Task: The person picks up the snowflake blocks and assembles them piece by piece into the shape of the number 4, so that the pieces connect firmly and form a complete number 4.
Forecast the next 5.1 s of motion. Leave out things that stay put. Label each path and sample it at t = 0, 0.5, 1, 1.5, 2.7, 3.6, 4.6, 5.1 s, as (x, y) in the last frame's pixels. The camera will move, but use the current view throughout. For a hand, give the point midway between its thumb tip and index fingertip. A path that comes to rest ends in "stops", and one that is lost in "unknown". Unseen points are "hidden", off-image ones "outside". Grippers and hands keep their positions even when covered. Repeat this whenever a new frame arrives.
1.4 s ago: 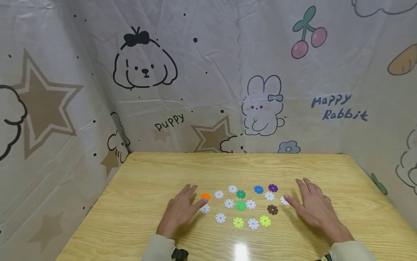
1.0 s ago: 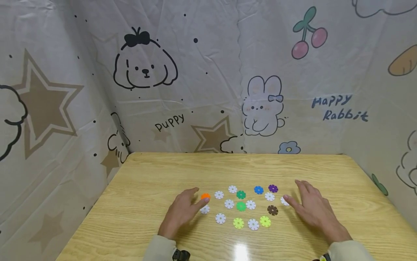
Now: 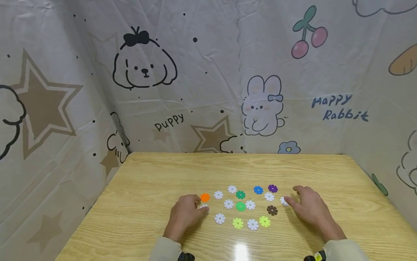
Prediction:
white snowflake block: (205, 208) (205, 208) (204, 209) (204, 209) (204, 211) (207, 210) (220, 204) (225, 204)
white snowflake block: (285, 201) (285, 201) (285, 201) (284, 200) (287, 203) (284, 199) (267, 196) (258, 197)
left hand: (205, 202) (205, 206) (204, 207) (205, 208) (204, 209) (210, 208) (222, 204) (227, 203)
right hand: (286, 191) (285, 194) (283, 196) (282, 197) (284, 199) (282, 199) (267, 197) (258, 197)

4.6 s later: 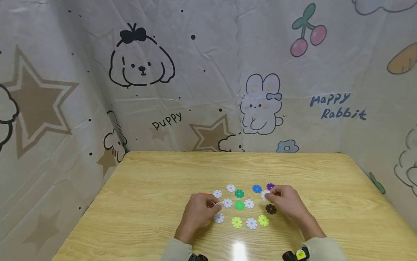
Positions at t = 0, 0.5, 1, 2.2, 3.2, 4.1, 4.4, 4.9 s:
white snowflake block: (218, 204) (223, 203) (228, 203) (232, 205) (232, 206) (231, 207) (229, 205) (223, 203)
white snowflake block: (266, 195) (257, 196) (252, 197) (241, 204) (239, 206) (236, 207) (235, 206) (230, 203)
left hand: (221, 203) (225, 203) (229, 203) (232, 205) (232, 205) (231, 207) (230, 205) (226, 204)
right hand: (265, 196) (257, 196) (252, 198) (242, 205) (240, 207) (237, 208) (236, 206) (243, 201)

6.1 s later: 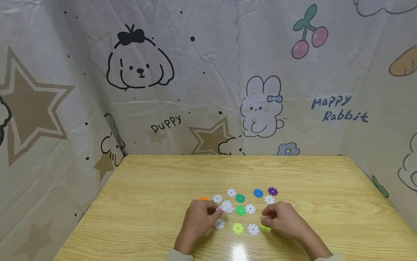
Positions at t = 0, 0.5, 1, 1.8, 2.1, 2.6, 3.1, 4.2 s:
white snowflake block: (220, 208) (220, 209) (220, 209) (221, 210) (221, 210) (222, 210) (225, 213) (230, 218)
white snowflake block: (227, 206) (227, 206) (227, 207) (227, 208) (227, 208) (228, 208) (232, 212) (237, 216)
yellow-green snowflake block: (265, 227) (265, 227) (265, 226) (265, 226) (265, 226) (266, 225) (265, 223) (255, 213)
left hand: (222, 208) (222, 209) (222, 209) (223, 210) (223, 210) (223, 211) (227, 216) (232, 219)
right hand: (259, 217) (262, 221) (263, 224) (264, 225) (264, 225) (265, 224) (263, 223) (254, 212)

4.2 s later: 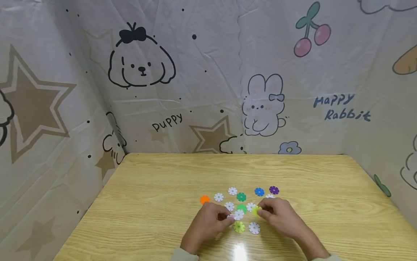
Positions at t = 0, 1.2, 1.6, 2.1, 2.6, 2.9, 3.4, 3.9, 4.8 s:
white snowflake block: (238, 215) (240, 217) (239, 216) (237, 216) (236, 217) (234, 220) (233, 222) (230, 221) (225, 220)
yellow-green snowflake block: (257, 212) (249, 211) (247, 212) (245, 211) (243, 211) (239, 214) (238, 215) (236, 214) (231, 212)
left hand: (233, 218) (235, 220) (233, 220) (232, 218) (233, 214) (234, 213) (235, 214) (233, 212) (227, 211)
right hand: (255, 211) (247, 211) (246, 211) (244, 211) (243, 212) (239, 214) (238, 215) (239, 214) (250, 222)

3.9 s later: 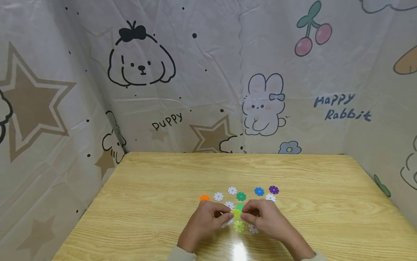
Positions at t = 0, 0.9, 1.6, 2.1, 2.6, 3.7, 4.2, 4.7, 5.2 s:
white snowflake block: (253, 229) (253, 229) (253, 227) (253, 228) (253, 223) (245, 211) (244, 213) stops
right hand: (239, 213) (250, 222) (251, 227) (252, 226) (251, 224) (244, 210) stops

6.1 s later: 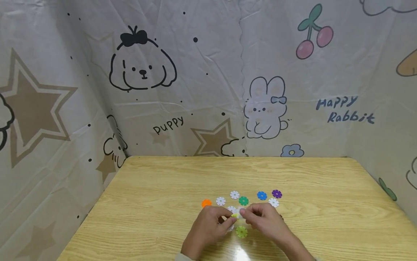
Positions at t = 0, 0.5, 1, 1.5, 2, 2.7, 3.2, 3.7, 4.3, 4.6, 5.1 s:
white snowflake block: hidden (226, 225) (225, 226) (224, 226) (226, 227) (226, 227) (227, 231) stops
yellow-green snowflake block: (241, 231) (241, 231) (241, 231) (241, 231) (242, 232) (247, 227) (250, 217) (250, 210) (247, 210) stops
right hand: (242, 214) (240, 220) (238, 228) (239, 230) (240, 232) (245, 227) (248, 216) (248, 208) (246, 209) stops

